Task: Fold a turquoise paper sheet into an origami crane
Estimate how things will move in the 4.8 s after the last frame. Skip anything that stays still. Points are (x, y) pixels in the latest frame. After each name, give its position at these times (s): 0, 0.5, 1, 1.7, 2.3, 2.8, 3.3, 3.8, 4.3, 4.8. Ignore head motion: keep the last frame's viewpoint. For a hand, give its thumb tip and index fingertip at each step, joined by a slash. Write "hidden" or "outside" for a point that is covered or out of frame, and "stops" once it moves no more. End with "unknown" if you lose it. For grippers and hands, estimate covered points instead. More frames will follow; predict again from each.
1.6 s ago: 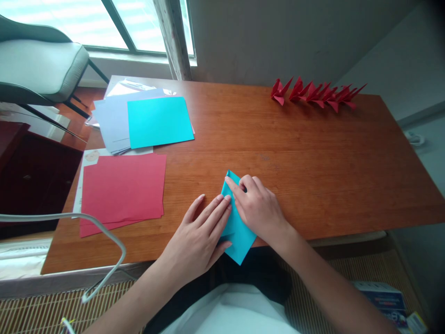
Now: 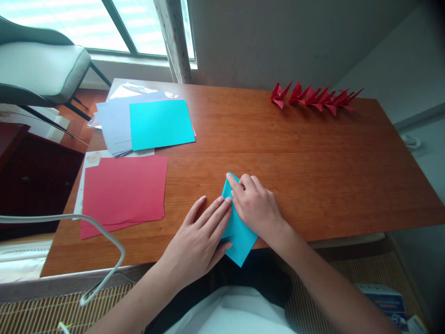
right hand: (235, 193)/(228, 173) (236, 193)/(228, 173) (235, 192)/(228, 173) (234, 189)/(229, 174) (230, 191)/(229, 174) (227, 192)/(229, 174) (221, 191)/(230, 178) (226, 177)/(235, 172) (228, 172)/(235, 171) (226, 172)/(235, 170)

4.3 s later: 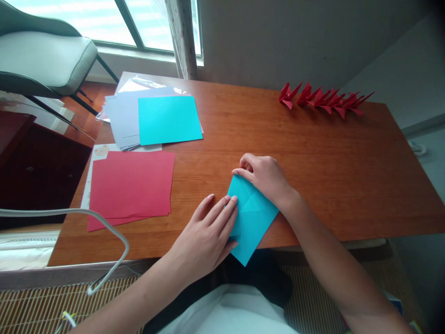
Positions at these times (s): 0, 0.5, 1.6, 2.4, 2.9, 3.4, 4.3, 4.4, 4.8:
creased turquoise origami paper: (246, 217) (246, 217) (246, 217) (247, 216) (247, 216) (247, 216) (238, 228) (239, 226) (240, 218)
left hand: (239, 242)/(241, 210) (239, 240)/(241, 209) (239, 238)/(239, 210) (238, 240)/(239, 210) (238, 240)/(240, 210) (238, 233)/(239, 210) (218, 204)/(223, 198) (216, 201)/(217, 190) (221, 198)/(220, 189)
right hand: (234, 171)/(242, 170) (233, 170)/(242, 169) (223, 199)/(219, 167) (234, 157)/(228, 142) (237, 161)/(234, 143) (240, 172)/(235, 154) (249, 193)/(249, 169) (254, 200)/(251, 180) (261, 192)/(264, 196)

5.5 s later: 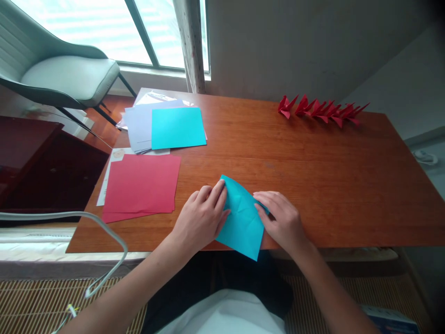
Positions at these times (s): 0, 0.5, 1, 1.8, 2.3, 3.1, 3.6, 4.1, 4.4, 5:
left hand: (228, 210)/(227, 190) (229, 211)/(225, 189) (227, 210)/(223, 191) (227, 210)/(224, 189) (227, 210)/(223, 190) (227, 210)/(223, 190) (227, 215)/(231, 198) (233, 228)/(235, 205) stops
right hand: (258, 206)/(252, 199) (255, 216)/(243, 206) (253, 221)/(240, 213) (248, 226)/(235, 220) (248, 225)/(235, 220) (248, 225)/(236, 220) (249, 224)/(237, 218) (248, 226)/(237, 219) (246, 197)/(238, 192) (229, 184)/(223, 180)

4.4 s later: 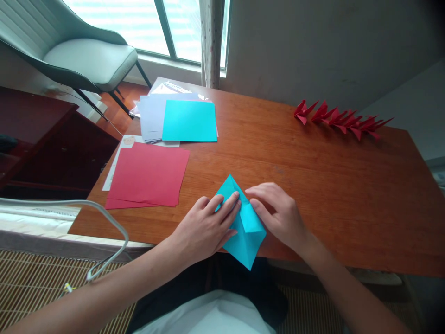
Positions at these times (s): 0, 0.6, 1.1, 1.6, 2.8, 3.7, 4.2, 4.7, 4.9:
left hand: (236, 231)/(241, 205) (235, 230)/(241, 205) (235, 230)/(241, 205) (236, 224)/(241, 205) (232, 206)/(235, 186) stops
right hand: (253, 200)/(245, 195) (236, 185)/(230, 180) (237, 186)/(230, 179) (237, 185)/(230, 179) (251, 223)/(238, 215) stops

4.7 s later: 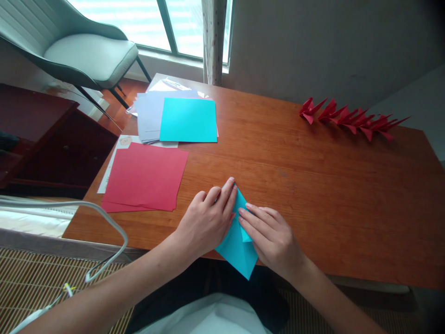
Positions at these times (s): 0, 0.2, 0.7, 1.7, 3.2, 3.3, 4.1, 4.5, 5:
left hand: (232, 211)/(237, 188) (233, 211)/(236, 188) (234, 234)/(239, 210) stops
right hand: (252, 231)/(237, 221) (251, 231)/(237, 222) (251, 231)/(236, 222) (247, 241)/(237, 222) (241, 195)/(250, 196) (240, 193)/(249, 194) (237, 179)/(245, 182) (238, 189)/(248, 189) (228, 168)/(236, 170)

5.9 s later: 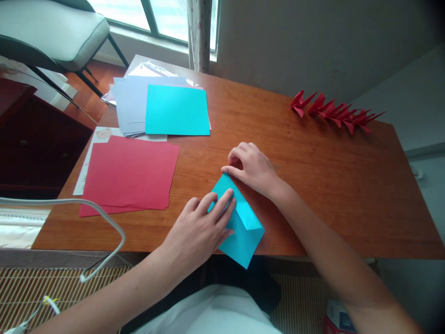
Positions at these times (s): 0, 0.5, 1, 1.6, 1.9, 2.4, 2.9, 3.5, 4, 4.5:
creased turquoise origami paper: (236, 221) (236, 220) (230, 211) (233, 215) (236, 215) stops
left hand: (232, 227)/(234, 204) (227, 222)/(233, 198) (213, 211)/(209, 184) (221, 199)/(220, 184) (215, 208)/(222, 185) (220, 219)/(233, 195) (227, 225)/(236, 200) (229, 226)/(238, 202) (232, 228)/(240, 202) unknown
right hand: (223, 168)/(232, 166) (244, 183)/(240, 171) (258, 192)/(255, 181) (235, 208)/(230, 193) (239, 208)/(233, 192) (240, 200)/(235, 181) (237, 196)/(233, 179) (238, 197)/(235, 180) (241, 195)/(235, 179) (239, 191)/(233, 174)

